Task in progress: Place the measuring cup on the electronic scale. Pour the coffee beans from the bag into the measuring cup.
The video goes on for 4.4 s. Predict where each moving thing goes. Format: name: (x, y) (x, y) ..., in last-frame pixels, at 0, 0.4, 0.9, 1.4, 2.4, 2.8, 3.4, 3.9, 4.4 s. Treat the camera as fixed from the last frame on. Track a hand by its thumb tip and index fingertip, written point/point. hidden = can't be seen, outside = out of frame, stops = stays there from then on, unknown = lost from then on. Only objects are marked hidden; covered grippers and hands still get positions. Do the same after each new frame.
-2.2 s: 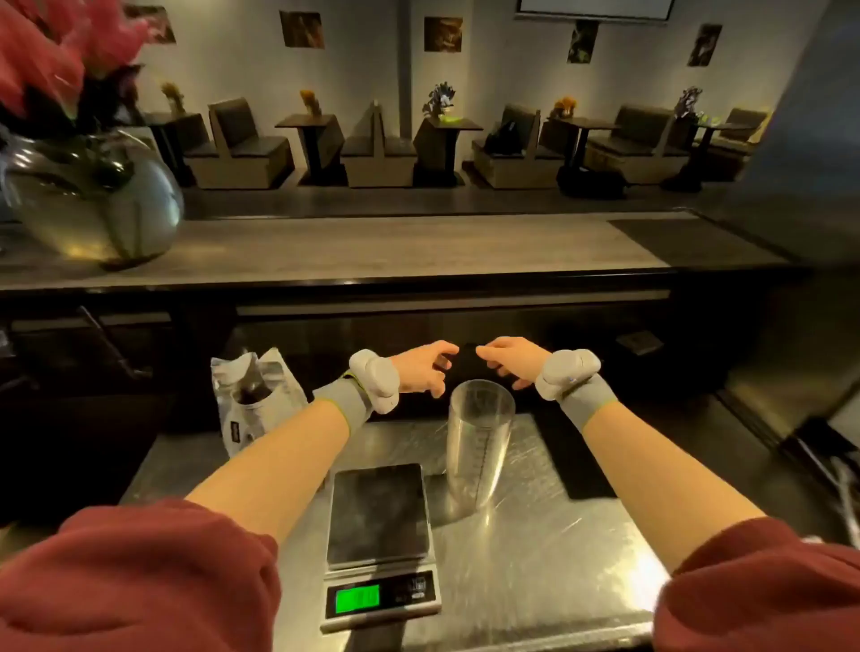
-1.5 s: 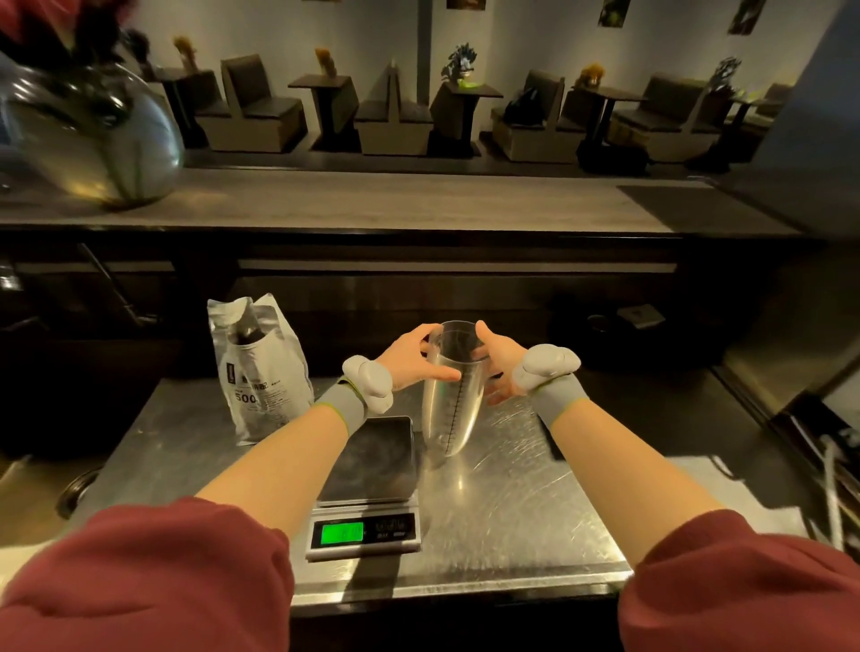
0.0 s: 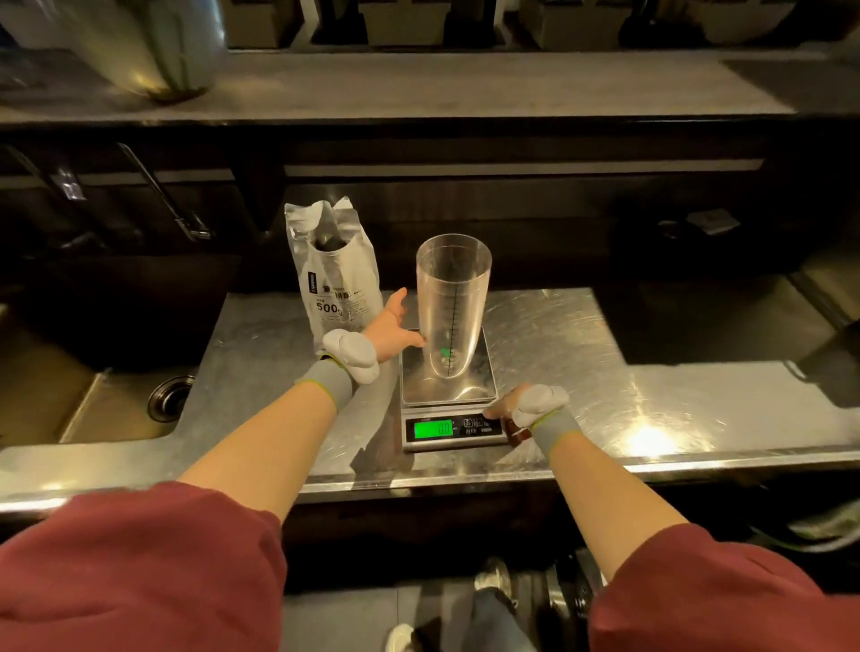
white coffee bean bag: (336, 276) (336, 276) (336, 276) (336, 276) (327, 277) (306, 225) (436, 17) (559, 88) (549, 147)
left hand: (424, 346)/(402, 293) (408, 359)/(388, 316) (368, 331)/(361, 304) (305, 247)/(272, 235) (310, 221)/(321, 222) (267, 149)/(285, 154) outside (477, 8)/(481, 47) (471, 115)/(461, 133)
right hand: (485, 415)/(499, 421) (486, 422)/(503, 415) (437, 396)/(441, 410) (360, 276)/(387, 267) (347, 263)/(367, 266) (347, 218)/(324, 240) (501, 52)/(428, 59) (611, 75)/(558, 114) (618, 132)/(563, 150)

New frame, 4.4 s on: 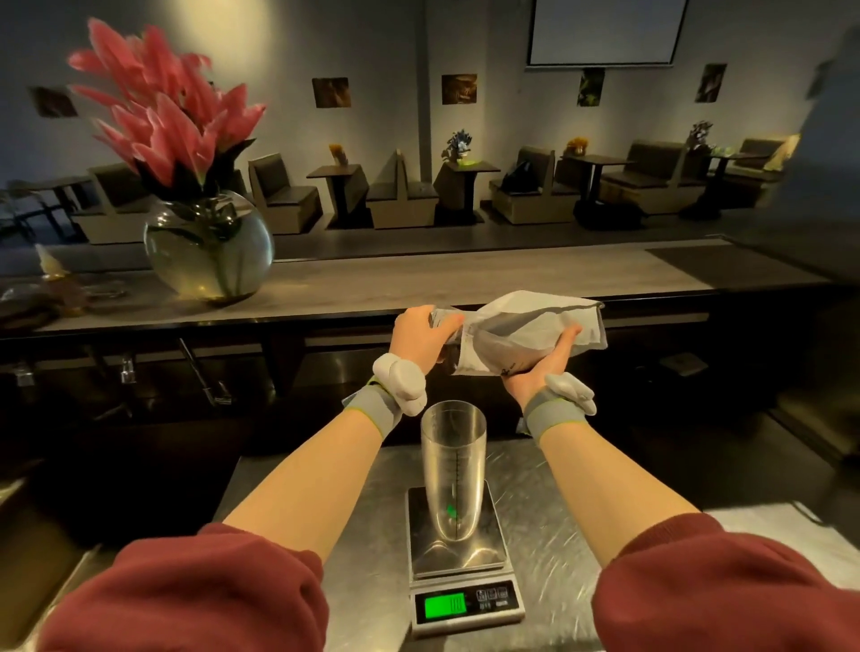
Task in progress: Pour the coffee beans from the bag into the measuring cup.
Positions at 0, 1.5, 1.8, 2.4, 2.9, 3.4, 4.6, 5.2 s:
left hand: (458, 314)/(452, 326) (443, 348)/(451, 346) stops
right hand: (573, 319)/(535, 327) (568, 303)/(546, 316) stops

